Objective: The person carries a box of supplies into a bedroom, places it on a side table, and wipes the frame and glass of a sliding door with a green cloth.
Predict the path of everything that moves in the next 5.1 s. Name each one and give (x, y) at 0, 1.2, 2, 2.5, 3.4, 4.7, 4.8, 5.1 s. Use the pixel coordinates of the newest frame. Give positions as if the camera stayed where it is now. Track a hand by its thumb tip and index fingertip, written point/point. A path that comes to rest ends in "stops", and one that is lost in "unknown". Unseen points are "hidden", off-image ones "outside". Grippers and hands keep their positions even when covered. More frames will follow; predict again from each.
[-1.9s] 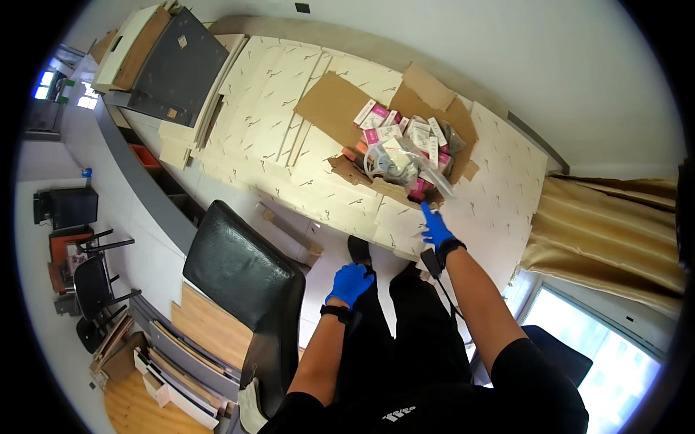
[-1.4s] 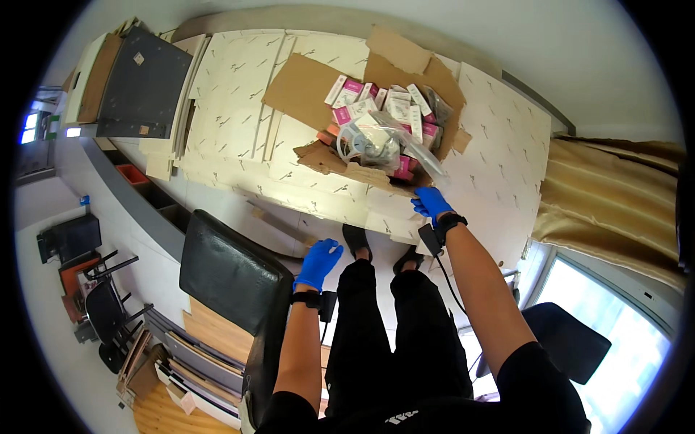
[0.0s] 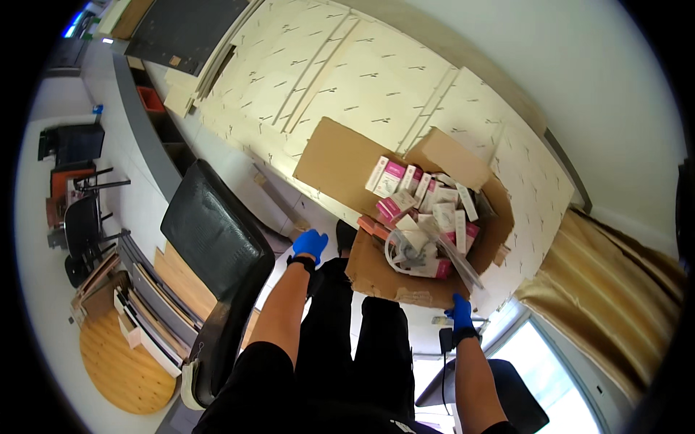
open cardboard box of supplies: (430, 220) (428, 206) (448, 229) (430, 222) (408, 205) (430, 215) (431, 215) (437, 207)
brown cardboard flap: (340, 163) (376, 173) (392, 192) (348, 170) (330, 156) (377, 182) stops
left hand: (326, 237)/(318, 237) (364, 211)/(351, 219) (373, 215)/(352, 217) (311, 192)/(301, 189) (298, 183)/(291, 177) (360, 222)/(352, 218) stops
right hand: (454, 294)/(451, 299) (453, 285)/(453, 288) (459, 295)/(444, 296) (352, 299)/(357, 295) (353, 223)/(356, 220) (348, 277)/(358, 251) (348, 275)/(358, 251) (380, 255)/(376, 231)

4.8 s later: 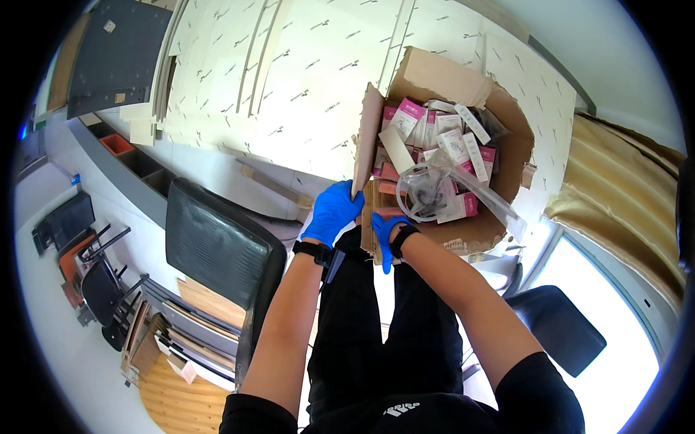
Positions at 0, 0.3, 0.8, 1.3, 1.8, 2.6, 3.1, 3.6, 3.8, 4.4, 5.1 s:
open cardboard box of supplies: (443, 161) (446, 149) (457, 155) (466, 154) (461, 155) (453, 154) (456, 155) (449, 161) (443, 171) (440, 165) (457, 157)
brown cardboard flap: (368, 139) (365, 140) (386, 155) (396, 142) (396, 139) (385, 142) (390, 146) (392, 154) (386, 154) (376, 148) (394, 149)
long tube in clear plastic wrap: (480, 192) (480, 192) (480, 192) (480, 192) (480, 192) (480, 190) (420, 153) stops
left hand: (362, 192)/(352, 190) (358, 193)/(351, 190) (390, 199)/(374, 179) (409, 210)/(390, 184) (401, 193)/(394, 186) (389, 195)/(380, 189) (393, 194)/(380, 186) (391, 203)/(377, 189) (385, 207)/(372, 191) (380, 193)/(368, 186) (400, 197)/(384, 185)
right hand: (369, 254)/(373, 223) (398, 222)/(385, 196) (392, 224)/(401, 217) (419, 244)/(421, 228) (532, 223)/(550, 210) (520, 220)/(518, 219) (474, 204)/(479, 183) (462, 104)/(467, 82) (462, 124)/(460, 111) (463, 135)/(457, 114) (519, 152)/(552, 130)

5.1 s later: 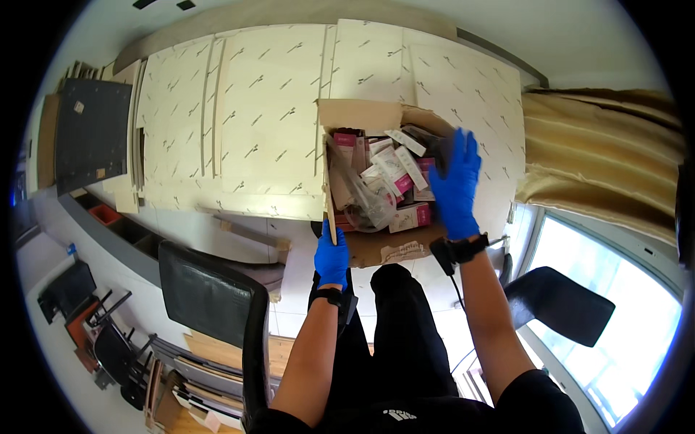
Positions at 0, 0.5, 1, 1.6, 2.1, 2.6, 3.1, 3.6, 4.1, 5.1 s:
open cardboard box of supplies: (388, 182) (384, 186) (382, 195) (388, 190) (383, 194) (384, 194) (383, 194) (382, 194) (380, 194) (376, 195)
brown cardboard flap: (328, 190) (326, 182) (342, 196) (335, 157) (284, 175) (253, 190) (250, 192) (251, 184) (248, 181) (248, 173)
left hand: (340, 231)/(327, 223) (335, 192)/(326, 210) (345, 206)/(332, 222) (335, 184)/(320, 205) (280, 207)/(270, 226) (252, 223)/(248, 239) (249, 224)/(245, 239) (249, 217)/(243, 234) (246, 213)/(241, 228) (245, 210)/(242, 227)
right hand: (433, 166)/(461, 133) (462, 179)/(462, 189) (458, 194)/(461, 201) (470, 202)/(470, 214) (463, 205)/(463, 216) (459, 206)/(462, 218) (457, 203)/(460, 216) stops

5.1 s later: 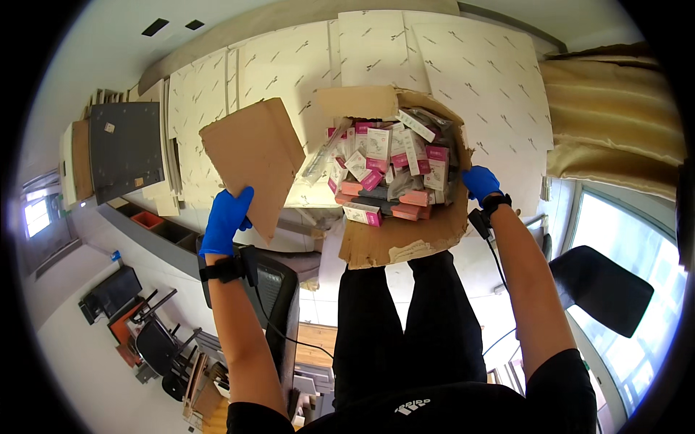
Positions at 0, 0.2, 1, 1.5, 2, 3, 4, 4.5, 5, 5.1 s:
brown cardboard flap: (253, 158) (247, 154) (269, 91) stops
left hand: (252, 189)/(251, 204) (242, 179)/(246, 192) (314, 258)/(312, 259) (331, 348)/(331, 346) (342, 404)/(347, 400) (341, 412)/(345, 410) (372, 340)/(370, 339) (356, 246)/(351, 243) (344, 230)/(342, 231) (340, 236)/(340, 237)
right hand: (466, 172)/(470, 183) (467, 169)/(472, 180) (456, 285)/(453, 288) (471, 307)/(466, 304) (517, 350)/(515, 351) (466, 397)/(470, 393) (476, 227)/(493, 208) (458, 211)/(470, 196) (456, 203)/(469, 191) (455, 204)/(469, 191)

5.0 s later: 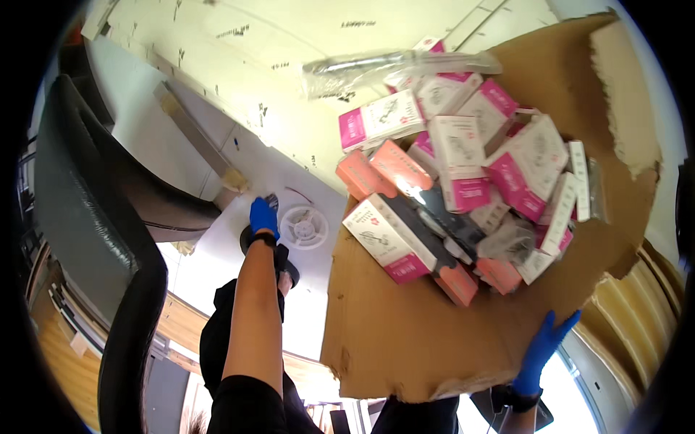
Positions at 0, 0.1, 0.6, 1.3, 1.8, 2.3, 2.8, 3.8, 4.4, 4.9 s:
open cardboard box of supplies: (483, 206) (490, 203) (539, 226) (530, 203) (524, 212) (522, 210) (521, 221) (539, 241) (584, 246) (620, 269)
long tube in clear plastic wrap: (395, 71) (395, 71) (395, 71) (383, 55) (400, 128) (512, 245) (519, 260) stops
dark round part in plastic bag: (270, 202) (269, 209) (532, 171) (532, 171) (532, 171) (532, 171) (532, 171) (532, 171) hidden hidden
left hand: (274, 202)/(270, 201) (266, 213)/(264, 212) (554, 345)/(564, 284) (402, 96)/(396, 56) (537, 207)/(512, 159) (564, 391)/(595, 348) (372, 404)/(339, 363) (578, 402)/(557, 408) (615, 393)/(604, 391) (609, 399)/(598, 405)
right hand: (555, 317)/(577, 309) (556, 318)/(578, 310) (584, 336)/(604, 319) (579, 313)/(596, 299) (577, 317)/(597, 301) (574, 330)/(595, 309) (558, 325)/(582, 308) (575, 308)/(580, 298) (578, 356)/(577, 337) (592, 426)/(624, 392)

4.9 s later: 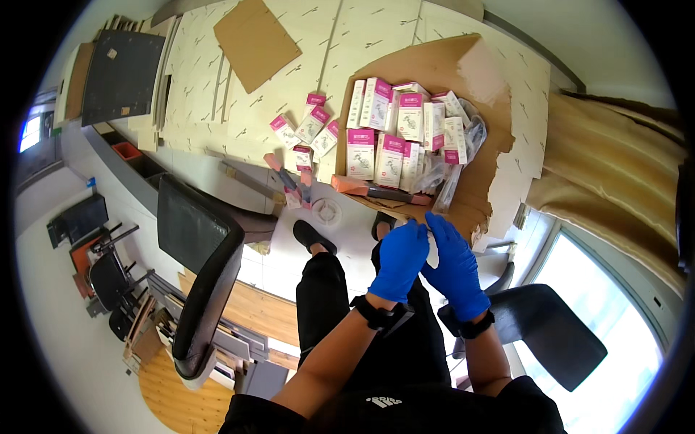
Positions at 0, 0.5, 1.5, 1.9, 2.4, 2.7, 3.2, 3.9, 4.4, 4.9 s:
open cardboard box of supplies: (421, 139) (419, 135) (442, 147) (411, 156) (381, 148) (399, 145) (402, 146) (402, 143) (395, 143) (406, 142)
small pink and white carton: (312, 124) (312, 124) (312, 124) (312, 124) (304, 124) (314, 116) (403, 140) stops
small pink and white carton: (325, 139) (325, 139) (325, 139) (325, 139) (325, 139) (325, 139) (325, 139) (345, 134) (380, 155) (380, 155)
small pink and white carton: (285, 130) (285, 130) (285, 130) (285, 130) (285, 130) (285, 130) (285, 130) (285, 130) (276, 125) (288, 110)
left hand: (422, 226)/(417, 234) (405, 215)/(401, 211) (370, 183)/(372, 183) (362, 192)/(363, 191) (302, 145)/(282, 130) (307, 125)/(307, 127) (328, 138)/(324, 141) (343, 147)/(324, 121) (288, 131)/(278, 138) (291, 120)/(286, 117)
right hand: (421, 257)/(431, 216) (457, 228)/(458, 220) (472, 243)/(478, 227) (409, 243)/(408, 234) (378, 235)/(373, 220) (388, 227)/(383, 207) (390, 234)/(381, 213) (391, 231)/(385, 210) stops

